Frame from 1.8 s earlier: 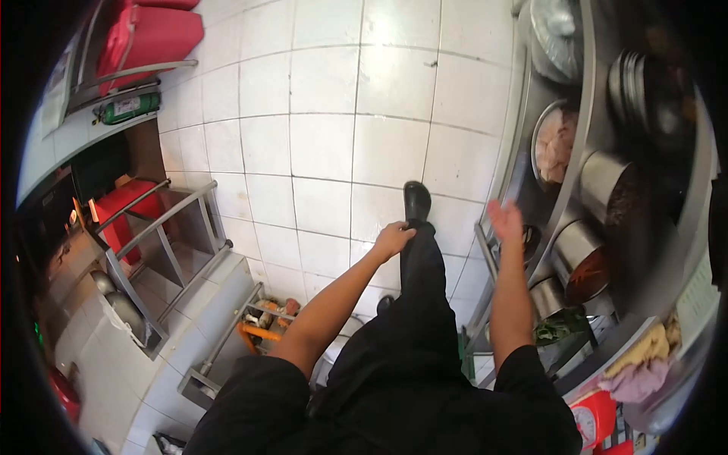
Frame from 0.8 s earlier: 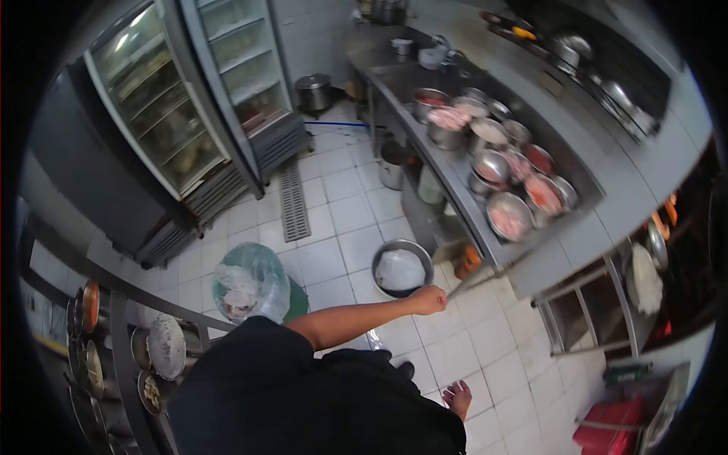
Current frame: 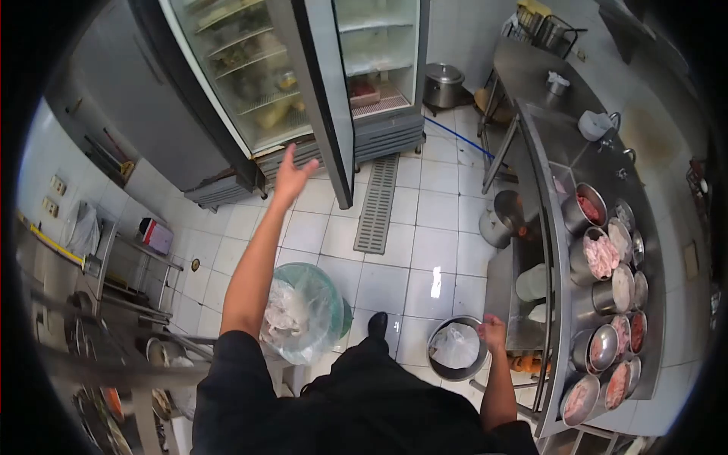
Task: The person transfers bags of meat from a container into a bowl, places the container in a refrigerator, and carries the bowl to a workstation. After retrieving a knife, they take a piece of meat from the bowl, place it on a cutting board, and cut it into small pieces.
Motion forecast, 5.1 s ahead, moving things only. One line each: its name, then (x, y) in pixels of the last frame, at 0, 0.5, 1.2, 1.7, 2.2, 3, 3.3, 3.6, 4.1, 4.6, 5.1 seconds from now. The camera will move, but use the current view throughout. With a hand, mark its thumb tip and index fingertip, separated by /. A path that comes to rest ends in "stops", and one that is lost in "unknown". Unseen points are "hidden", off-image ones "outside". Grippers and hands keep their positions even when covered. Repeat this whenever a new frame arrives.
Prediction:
steel refrigerator door: (318, 97) (351, 19) outside (375, 34) (375, 34) (375, 34) (375, 34) hidden hidden hidden hidden
stained white cutting board: (646, 139) (646, 139) (646, 139) (646, 139) (646, 139) (633, 102) (589, 58) (541, 84) (533, 91) (540, 90) (540, 90)
left hand: (318, 164)/(293, 147) (329, 118)/(319, 110) (442, 98)/(435, 77) (480, 73)/(481, 64) (561, 74)/(564, 70) (608, 77)/(611, 81) (574, 40)/(576, 44) (545, 63)/(543, 65) (539, 82)/(540, 81) (543, 92)/(544, 94) (538, 148)/(538, 150)
right hand: (484, 329)/(485, 320) (458, 382)/(452, 382) (481, 99)/(480, 95) (606, 124)/(610, 125) (668, 139)/(679, 161) (656, 99)/(663, 105) (602, 39)/(606, 49) (568, 82)/(565, 93) (560, 92)/(563, 97) (503, 137)/(505, 145) (488, 184)/(495, 195)

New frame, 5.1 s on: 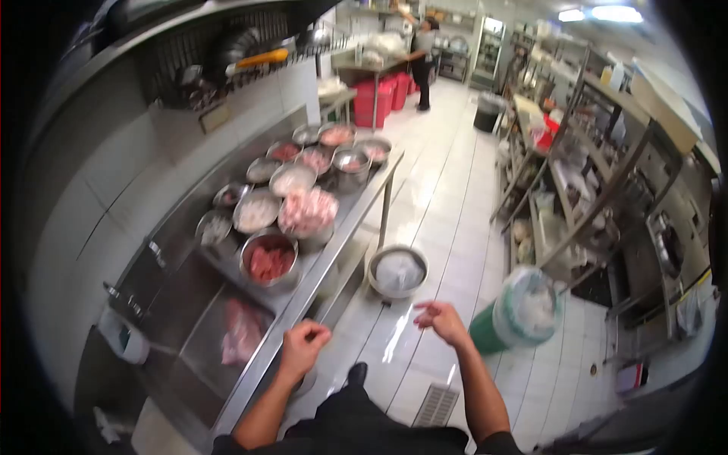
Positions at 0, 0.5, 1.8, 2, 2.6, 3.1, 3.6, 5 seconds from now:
long knife with yellow handle: hidden hidden hidden hidden (514, 127) (514, 127) (514, 127) (499, 116)
left hand: (327, 333)/(326, 332) (478, 217)/(477, 206) (484, 130)/(481, 129) (450, 150)/(443, 150) (428, 151)/(426, 153) (453, 93)/(449, 93) (450, 86)/(447, 84) (475, 95)/(476, 96)
right hand: (422, 320)/(417, 308) (503, 340)/(504, 337) (501, 179)/(502, 182) (499, 167)/(498, 170) (496, 136)/(496, 140) (496, 151)/(497, 152) (495, 124)/(495, 125) (491, 114)/(491, 117)

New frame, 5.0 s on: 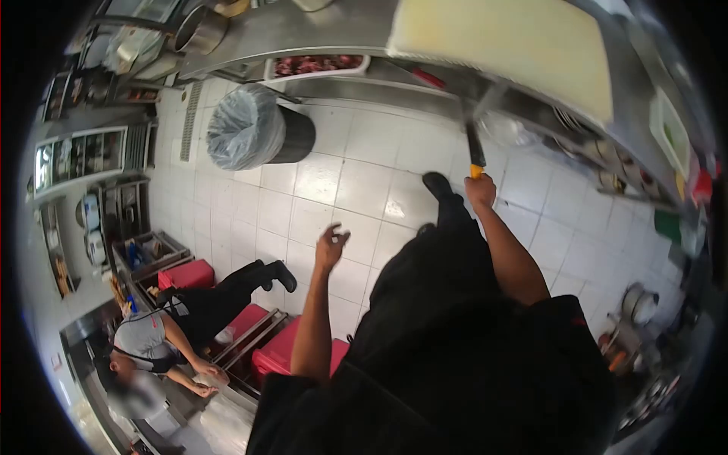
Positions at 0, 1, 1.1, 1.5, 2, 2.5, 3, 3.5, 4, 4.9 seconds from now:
long knife with yellow handle: (474, 148) (617, 346) (630, 345) (626, 349) (586, 372) (679, 326) (676, 332) hidden hidden (677, 376)
left hand: (347, 236)/(338, 225) (633, 343)/(630, 342) (643, 350)/(641, 348) unknown
right hand: (470, 179)/(476, 181) (591, 367)/(592, 368) (605, 366)/(605, 366) (607, 355)/(602, 357) (580, 361)/(573, 364) (669, 331)/(666, 333) (673, 328)/(669, 330) (694, 334)/(692, 335) unknown

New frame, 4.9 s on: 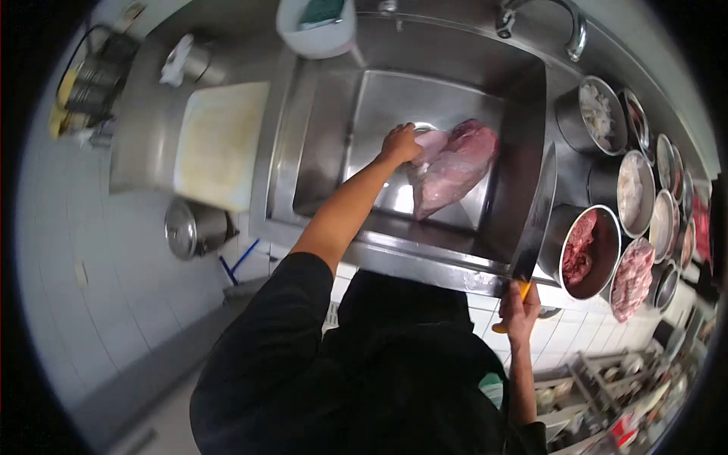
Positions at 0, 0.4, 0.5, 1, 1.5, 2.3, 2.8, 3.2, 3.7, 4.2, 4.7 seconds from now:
long knife with yellow handle: (532, 233) (539, 232) (539, 231) (497, 257) (287, 284) (195, 203) (217, 143) (217, 175) (210, 170) (197, 179) (208, 178)
small pale pink piece of meat: (429, 143) (432, 145) (430, 145) (422, 137) (210, 147) (220, 144) (219, 141) (223, 142) stops
left hand: (419, 150)/(412, 130) (426, 157)/(417, 135) (425, 159)/(415, 137) (407, 146)/(396, 128) (201, 159)/(202, 148) (209, 147)/(199, 134) (207, 142)/(200, 129) (209, 141)/(203, 131) (211, 135)/(208, 132) stops
right hand: (514, 283)/(513, 285) (511, 282)/(510, 284) (509, 280)/(509, 282) (465, 299)/(472, 293) (287, 330)/(294, 325) (193, 236)/(200, 237) (214, 173)/(222, 173) (212, 204)/(219, 203) (205, 205)/(213, 206) (191, 210)/(199, 211) (200, 208)/(208, 206)

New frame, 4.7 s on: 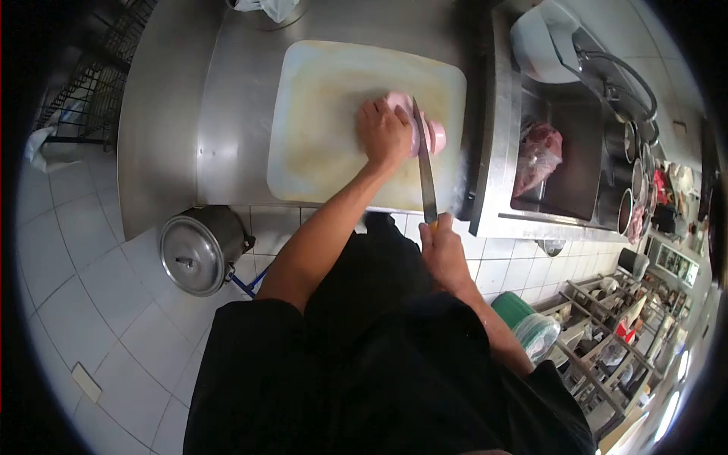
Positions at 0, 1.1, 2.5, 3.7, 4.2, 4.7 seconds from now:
long knife with yellow handle: (427, 176) (425, 189) (401, 115) (409, 183) (403, 134) (397, 111)
small pale pink piece of meat: (404, 122) (395, 119) (392, 119) (389, 117) (388, 111) (386, 111)
right hand: (422, 220)/(436, 214) (432, 244)/(443, 244) (397, 164)/(414, 153) (414, 237)/(423, 239) (402, 184)/(413, 184) (396, 156)/(416, 134)

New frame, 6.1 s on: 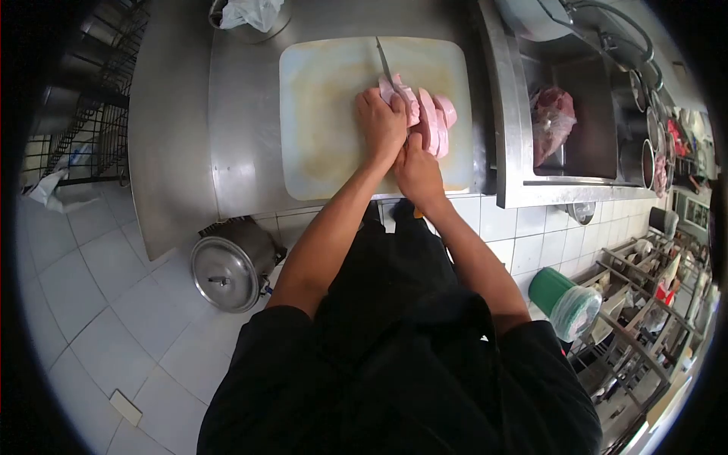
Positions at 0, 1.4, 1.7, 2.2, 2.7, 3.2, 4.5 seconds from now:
long knife with yellow handle: (394, 97) (412, 129) (422, 154) (393, 192) (346, 92) (361, 150) (355, 117)
small pale pink piece of meat: (387, 98) (321, 84) (345, 138) (354, 134) (354, 134) (352, 136) (347, 137)
left hand: (393, 97)/(382, 96) (330, 103)/(322, 85) (369, 170)/(364, 153) (348, 144)/(344, 132) (343, 145)/(341, 130) (331, 141)/(327, 128) (306, 211)/(292, 211)
right hand: (401, 150)/(413, 147) (426, 174)/(433, 169) (441, 203)/(449, 200) (412, 239)/(422, 234) (356, 124)/(368, 119) (374, 189)/(385, 186) (361, 126)/(371, 130)

